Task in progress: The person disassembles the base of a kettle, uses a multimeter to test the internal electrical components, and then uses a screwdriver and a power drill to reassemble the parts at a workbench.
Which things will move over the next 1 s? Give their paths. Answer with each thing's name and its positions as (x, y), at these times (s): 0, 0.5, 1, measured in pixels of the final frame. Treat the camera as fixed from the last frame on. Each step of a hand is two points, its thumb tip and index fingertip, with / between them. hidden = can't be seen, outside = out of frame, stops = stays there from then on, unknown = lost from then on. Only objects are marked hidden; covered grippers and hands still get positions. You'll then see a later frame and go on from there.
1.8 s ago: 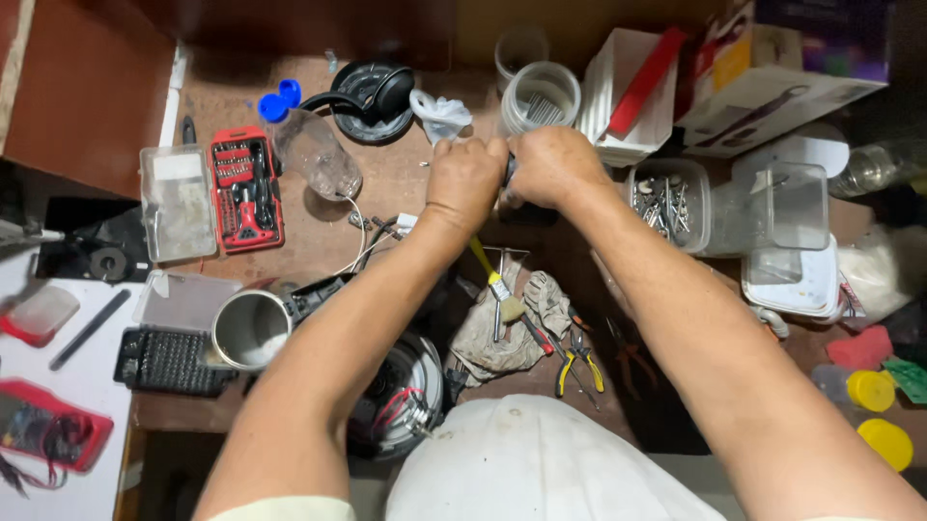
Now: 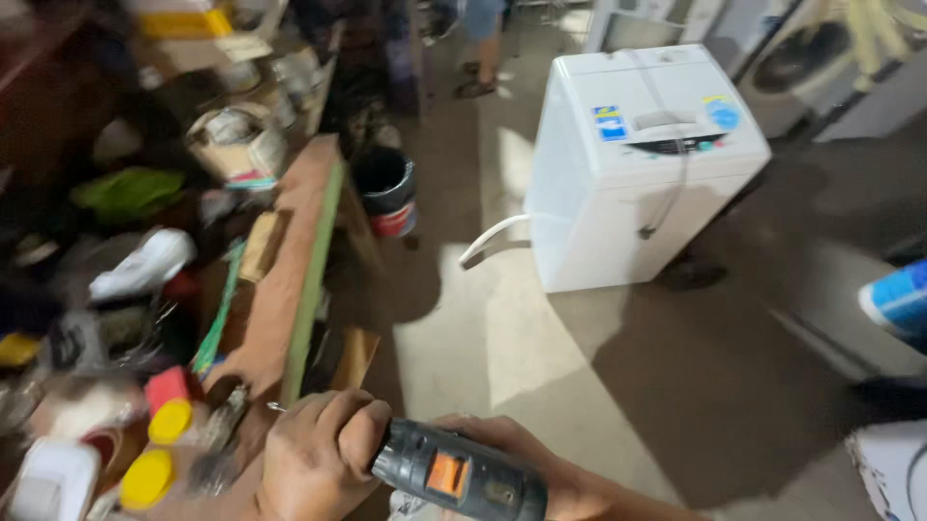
black and orange cordless drill: (456, 475) (546, 251) (611, 144)
left hand: (375, 421)/(388, 416) (498, 254)/(510, 236) (499, 116)/(506, 102)
right hand: (440, 456)/(418, 442) (542, 254)/(537, 245) (615, 141)/(603, 158)

